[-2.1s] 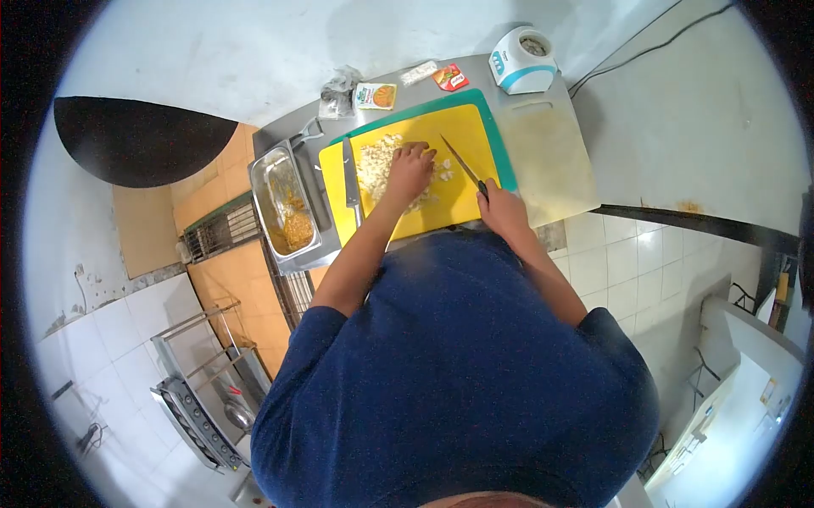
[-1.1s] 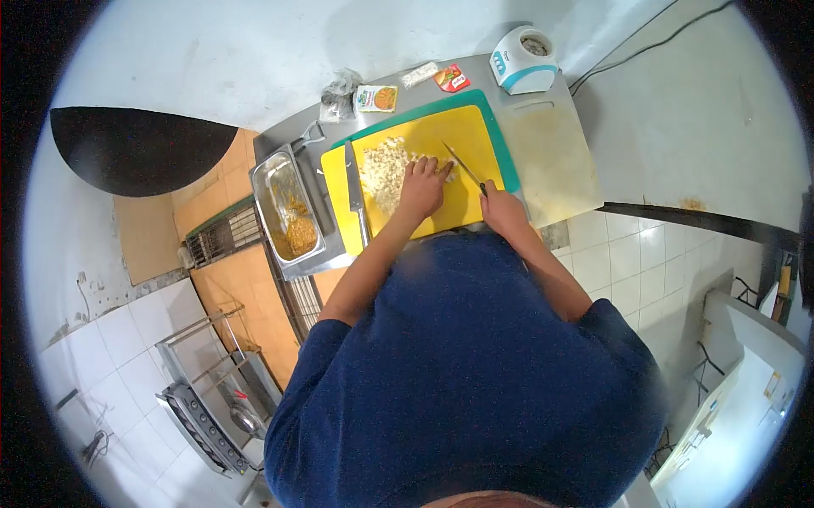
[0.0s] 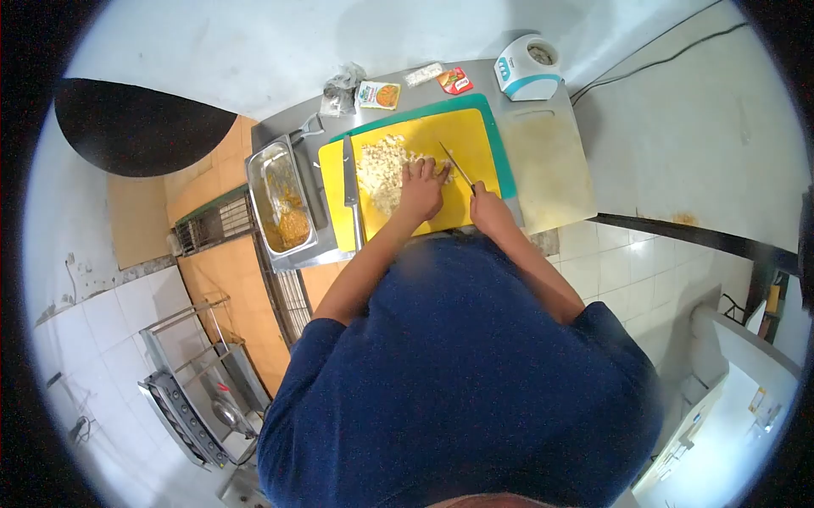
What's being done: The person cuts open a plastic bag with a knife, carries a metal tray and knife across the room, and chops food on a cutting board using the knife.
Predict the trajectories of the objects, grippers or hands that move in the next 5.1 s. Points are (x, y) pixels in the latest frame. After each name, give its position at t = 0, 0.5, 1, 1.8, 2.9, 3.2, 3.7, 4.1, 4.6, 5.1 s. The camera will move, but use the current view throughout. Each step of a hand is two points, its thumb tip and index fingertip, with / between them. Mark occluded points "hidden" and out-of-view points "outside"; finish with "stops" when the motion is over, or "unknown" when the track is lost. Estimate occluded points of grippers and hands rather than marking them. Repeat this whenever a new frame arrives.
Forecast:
black-handled kitchen knife: (462, 171) (459, 168) (467, 180) (468, 184) (468, 182) (470, 183) (484, 184) (472, 185) stops
left hand: (436, 187)/(447, 165) (436, 189)/(446, 165) (436, 192)/(446, 164) (436, 192)/(446, 164) (438, 191)/(445, 164) (442, 189)/(444, 163) (451, 166)/(444, 163) (444, 167)/(441, 166) stops
right hand: (472, 197)/(479, 192) (469, 197)/(476, 193) (482, 206)/(486, 200) (487, 210)/(490, 206) (487, 206)/(489, 202) (488, 204)/(492, 199) (498, 206)/(507, 203) (484, 208)/(494, 206) stops

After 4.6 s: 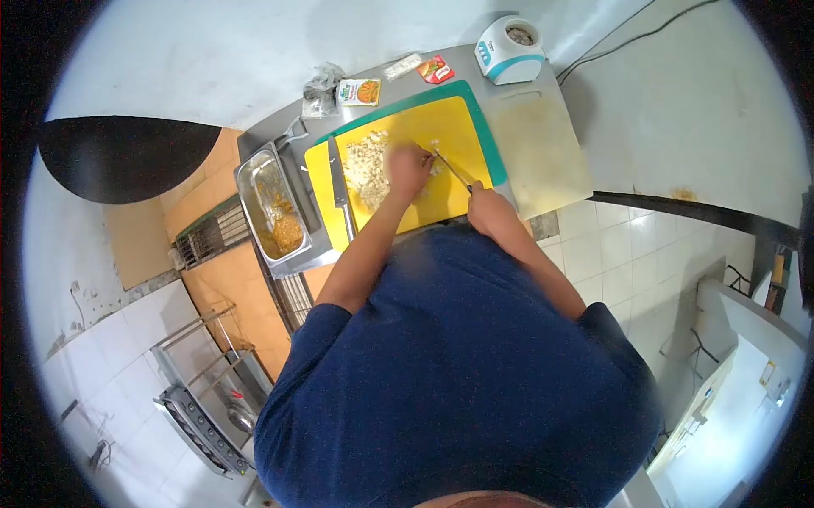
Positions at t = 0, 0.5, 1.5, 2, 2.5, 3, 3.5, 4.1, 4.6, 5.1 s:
black-handled kitchen knife: (459, 177) (458, 177) (469, 175) (465, 176) (463, 185) (460, 180) (457, 176) (448, 196) (427, 283) (444, 313)
left hand: (433, 159)/(430, 157) (430, 161)/(429, 160) (437, 156)/(435, 140) (438, 173)/(436, 161) (433, 168)/(432, 168) (431, 167)/(429, 168) (412, 157)/(417, 152) (413, 197)/(414, 191) (420, 321)/(424, 312) (434, 347)/(437, 340)
right hand: (477, 201)/(480, 195) (477, 202)/(480, 195) (483, 197)/(492, 192) (477, 197)/(486, 193) (480, 206)/(487, 201) (474, 201)/(482, 196) (471, 198)/(479, 192) (449, 220)/(447, 216) (417, 312)/(418, 306) (431, 339)/(433, 335)

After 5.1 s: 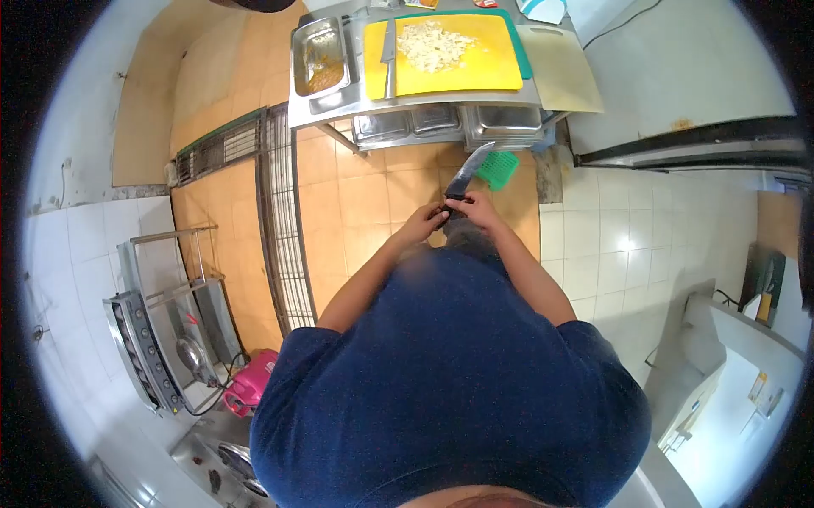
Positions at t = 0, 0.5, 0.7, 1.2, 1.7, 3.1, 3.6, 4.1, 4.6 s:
black-handled kitchen knife: (466, 174) (454, 196) (446, 191) (442, 172) (433, 140) (400, 127) (406, 135) (414, 147) (474, 197)
dark shallow metal tray: (382, 124) (382, 124) (382, 124) (382, 124) (382, 124) (384, 130) (383, 128) (393, 135) (417, 208)
left hand: (447, 216)/(450, 213) (445, 234)/(445, 221) (430, 233)/(429, 211) (423, 186)/(422, 178) (421, 160)/(423, 155) (368, 139)/(365, 138) (360, 129)/(350, 130) (370, 162)/(368, 159) (368, 230)/(380, 229)
right hand: (447, 201)/(448, 203) (439, 220)/(440, 220) (433, 213)/(434, 213) (439, 189)/(440, 188) (437, 156)/(438, 151) (399, 139)/(398, 130) (401, 127)/(408, 121) (421, 158)/(426, 152) (454, 221)/(454, 212)

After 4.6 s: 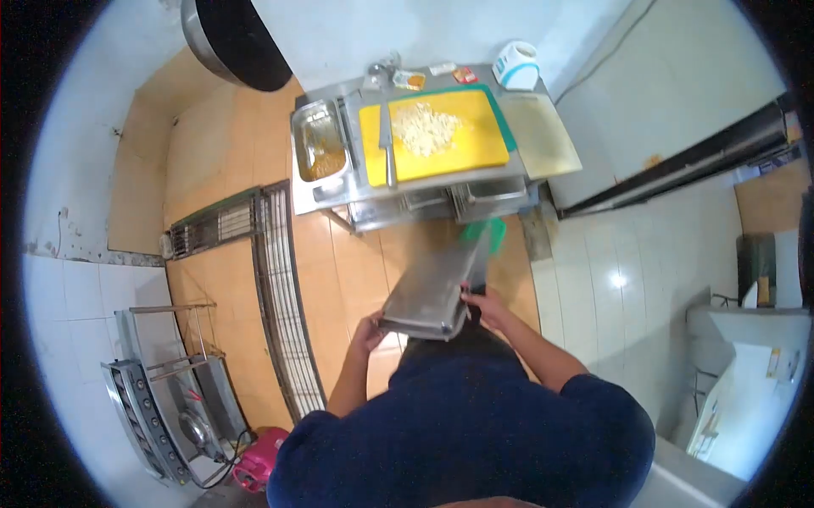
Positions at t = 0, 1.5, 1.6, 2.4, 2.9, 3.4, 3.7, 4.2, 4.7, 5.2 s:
black-handled kitchen knife: (478, 272) (458, 134) (440, 137) (481, 118) (516, 128) (576, 173) (579, 190) (568, 176) (453, 138) (462, 128)
dark shallow metal tray: (432, 290) (421, 130) (421, 124) (408, 120) (434, 131) (521, 141) (533, 153) (532, 140) stops
left hand: (380, 311)/(391, 310) (349, 129)/(355, 136) (348, 121)/(354, 128) (347, 105)/(355, 115) (378, 90)/(382, 106) (407, 112)/(410, 117) (402, 101)/(405, 104) (398, 124)/(403, 126) (426, 141)/(427, 121) (445, 138)/(448, 122)
right hand: (464, 296)/(462, 287) (469, 146)/(476, 144) (458, 150)/(467, 149) (469, 125)/(483, 123) (499, 142)/(507, 147) (558, 173)/(564, 173) (562, 188)/(565, 189) (551, 177)/(552, 188) (456, 153)/(465, 156) (465, 145)/(475, 150)

